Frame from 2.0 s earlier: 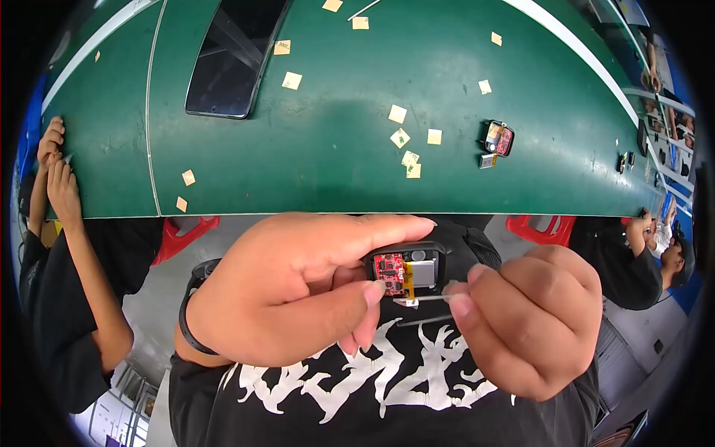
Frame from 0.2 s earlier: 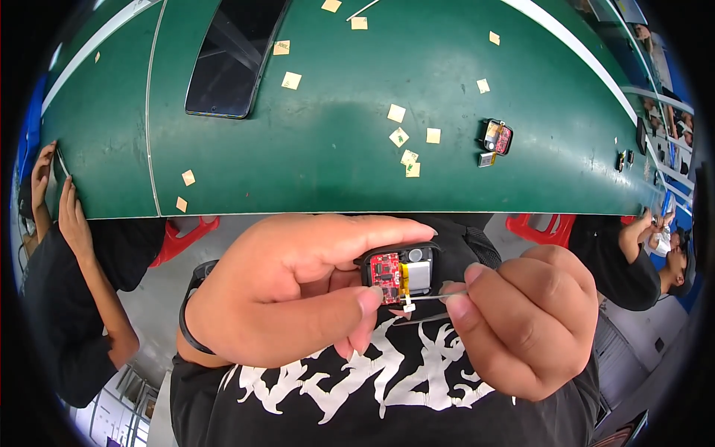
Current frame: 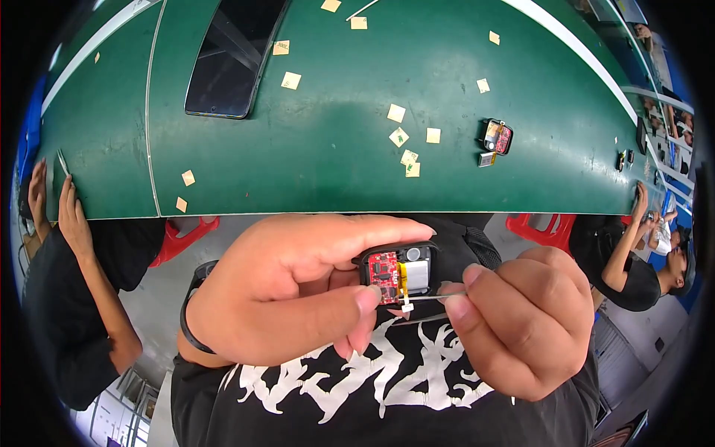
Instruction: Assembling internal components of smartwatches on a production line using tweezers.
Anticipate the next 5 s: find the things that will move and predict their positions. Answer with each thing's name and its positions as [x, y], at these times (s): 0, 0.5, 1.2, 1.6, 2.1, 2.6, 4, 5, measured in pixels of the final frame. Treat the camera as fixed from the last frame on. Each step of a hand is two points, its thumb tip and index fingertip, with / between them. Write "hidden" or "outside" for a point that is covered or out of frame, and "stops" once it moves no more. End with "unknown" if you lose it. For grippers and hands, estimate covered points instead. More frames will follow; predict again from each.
open black smartwatch case with red circuit board: [399, 274] [390, 270] [386, 276] [384, 282] [383, 285] [382, 282] [381, 284] [390, 282]
metal tweezers: [436, 306] [421, 318] [427, 308] [415, 315] [414, 319] [416, 317] [409, 313] [433, 320]
left hand: [370, 296]/[408, 236] [365, 289]/[401, 235] [358, 281]/[398, 239] [353, 286]/[395, 244] [354, 289]/[397, 248] [352, 284]/[395, 245] [360, 287]/[400, 250] [334, 290]/[391, 234]
right hand: [452, 297]/[460, 300] [442, 300]/[448, 304] [446, 296]/[453, 302] [440, 306]/[442, 309] [440, 307]/[441, 315] [436, 305]/[440, 312] [440, 301]/[445, 312] [459, 297]/[459, 317]

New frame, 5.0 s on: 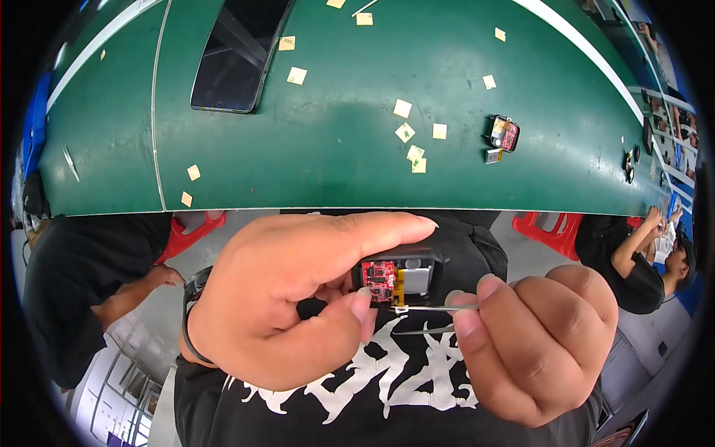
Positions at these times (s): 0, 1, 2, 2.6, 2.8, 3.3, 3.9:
open black smartwatch case with red circuit board: [398, 278] [340, 71] stops
open black smartwatch case with red circuit board: [503, 134] [506, 126] [416, 133] [437, 165] [440, 170] [427, 186] [428, 171]
metal tweezers: [441, 318] [508, 142] [478, 150] [454, 186] [502, 176] [505, 206] [485, 201]
yellow square adhesive backing paper: [498, 129] hidden [439, 119] [461, 161] [532, 160] [541, 216] [511, 212]
left hand: [340, 286]/[400, 229] [358, 114]/[323, 66] [418, 161]/[416, 127] [423, 202]/[436, 171] [425, 199]/[441, 176] [427, 207]/[436, 191] [412, 182]/[435, 163]
right hand: [468, 295]/[469, 314] [489, 156]/[502, 123] [494, 162]/[498, 137] [469, 193]/[484, 174] [482, 189]/[488, 159] [454, 223]/[460, 209] [445, 197]/[453, 186]

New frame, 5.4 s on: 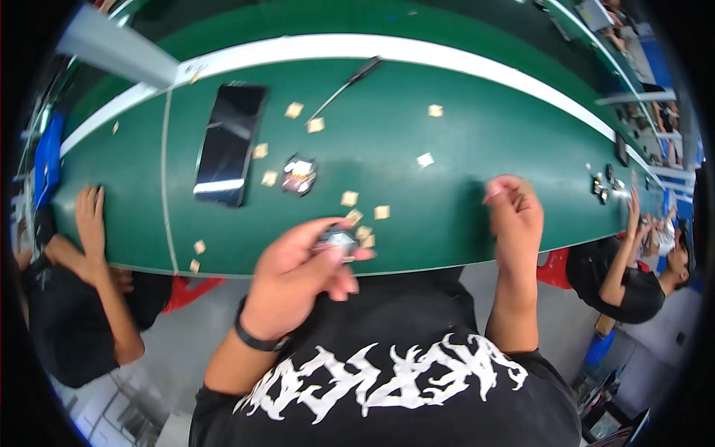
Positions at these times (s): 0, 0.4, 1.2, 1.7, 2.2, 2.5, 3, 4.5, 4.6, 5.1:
open black smartwatch case with red circuit board: [337, 244] [140, 225] [261, 196] [278, 240] [235, 256] [242, 267] [259, 268] [290, 280] [291, 280] [295, 302]
metal tweezers: hidden hidden hidden [417, 181] [416, 217] [351, 333] [366, 330] [346, 298] [346, 298] [330, 322]
open smartwatch case with loose battery: hidden [587, 182] [534, 187] [405, 211] [360, 231] stops
open smartwatch case with loose battery: hidden [604, 167] [548, 146] [417, 137] [373, 155] stops
open smartwatch case with loose battery: hidden [610, 176] [560, 146] [444, 128] [405, 138] stops
left hand: [337, 248]/[346, 223] [142, 225]/[137, 209] [250, 208]/[251, 169] [261, 264]/[271, 198] [219, 275]/[232, 216] [225, 282]/[241, 227] [239, 283]/[259, 231] [266, 294]/[288, 241] [267, 294]/[290, 244] [270, 311]/[299, 265]
right hand: [491, 188]/[488, 183] [597, 193]/[604, 184] [551, 162]/[549, 144] [424, 162]/[419, 135] [390, 215]/[402, 184] [342, 309]/[336, 286] [333, 370]/[406, 297] [375, 304]/[373, 300] [372, 297]/[369, 293] [359, 316]/[357, 325]

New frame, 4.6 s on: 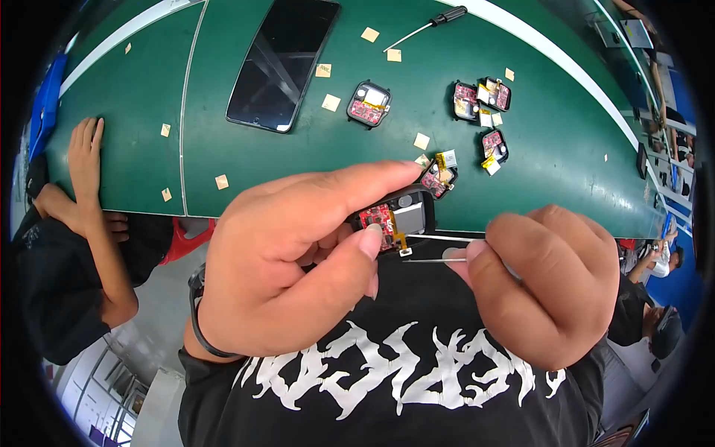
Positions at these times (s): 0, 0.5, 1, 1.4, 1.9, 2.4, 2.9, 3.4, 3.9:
open black smartwatch case with red circuit board: [392, 220] [398, 248] [401, 261] [403, 258] [369, 234] [371, 259] [369, 268] [370, 264] [378, 269]
metal tweezers: [450, 249] [432, 278] [432, 290] [430, 283] [458, 298] [407, 292] [412, 302] [408, 291] [408, 296]
left hand: [357, 236]/[393, 173] [359, 259]/[407, 202] [366, 275]/[412, 216] [371, 278]/[409, 215] [352, 248]/[375, 198] [329, 277]/[374, 215] [317, 280]/[373, 228] [325, 280]/[376, 223] [333, 285]/[380, 225]
right hand: [472, 252]/[494, 244] [462, 273]/[478, 282] [471, 289]/[470, 298] [469, 280]/[476, 289] [474, 290]/[494, 298] [426, 287]/[439, 296] [441, 300]/[446, 308] [435, 293]/[443, 300] [420, 289]/[436, 291]

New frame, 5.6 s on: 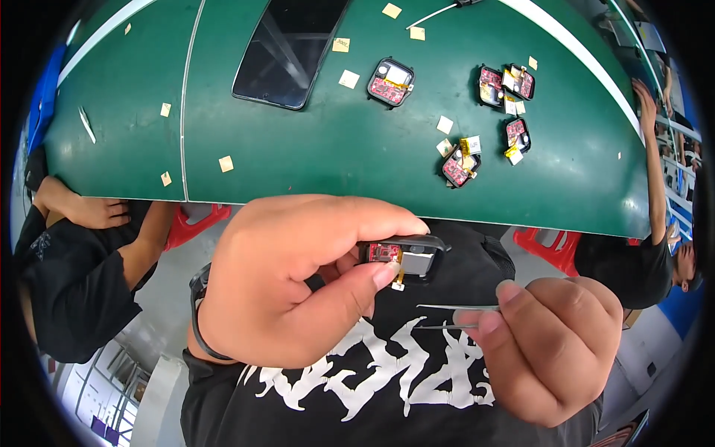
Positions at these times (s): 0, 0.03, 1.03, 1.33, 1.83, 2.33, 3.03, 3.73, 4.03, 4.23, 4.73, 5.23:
open black smartwatch case with red circuit board: [401, 257] [403, 255] [400, 251] [396, 260] [402, 260] [407, 266] [413, 249] [414, 263] [413, 265] [403, 250] [361, 247] [307, 265]
metal tweezers: [463, 316] [460, 315] [481, 326] [464, 326] [467, 303] [446, 298] [446, 292] [439, 304] [434, 303] [434, 292] [423, 309] [392, 307]
left hand: [367, 261]/[401, 226] [369, 262]/[402, 227] [354, 257]/[407, 217] [352, 264]/[402, 217] [359, 262]/[405, 216] [369, 270]/[417, 227] [369, 263]/[419, 213] [363, 270]/[412, 223] [371, 279]/[415, 231] [373, 279]/[403, 225] [350, 264]/[375, 214] [319, 274]/[356, 220]
right hand: [476, 307]/[498, 315] [472, 308]/[496, 316] [470, 340]/[515, 299] [500, 316]/[499, 334] [487, 295]/[502, 292] [490, 265]/[482, 297] [486, 264]/[478, 292] [475, 282]/[466, 304] [478, 285]/[470, 302] [479, 278]/[469, 297] [462, 287]/[453, 303] [443, 283]/[421, 307]

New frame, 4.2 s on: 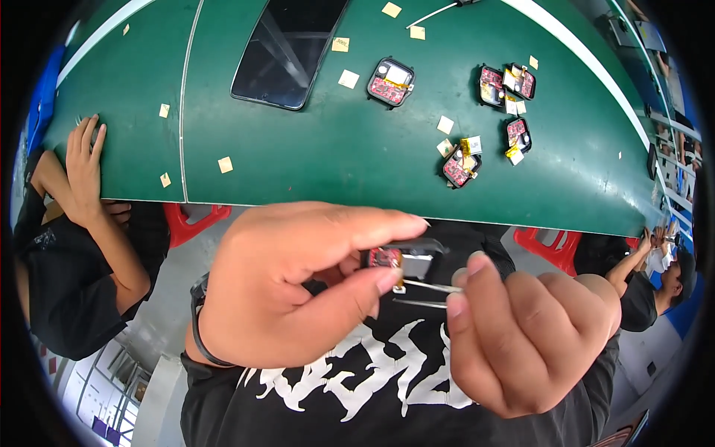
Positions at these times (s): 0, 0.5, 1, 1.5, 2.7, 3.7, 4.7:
open black smartwatch case with red circuit board: [402, 260] [376, 251] [365, 270] [354, 275] hidden hidden hidden
metal tweezers: [433, 295] [423, 312] [392, 310] [381, 309] [537, 85] [531, 184] [513, 196]
open smartwatch case with loose battery: [520, 82] [520, 82] [520, 82] [520, 82] [520, 82] [463, 166] [453, 201]
yellow square adhesive backing paper: hidden hidden hidden hidden hidden [487, 162] [478, 184]
left hand: [373, 282]/[403, 228] [350, 268]/[375, 217] [318, 277]/[356, 223] [302, 278]/[345, 227] [105, 127]/[91, 123] [487, 187]/[490, 139] [481, 224]/[501, 185]
right hand: [479, 281]/[469, 300] [462, 290]/[453, 308] [443, 287]/[420, 312] [436, 291]/[404, 312] [524, 108]/[533, 77] [538, 199]/[553, 193] [497, 212]/[498, 168]

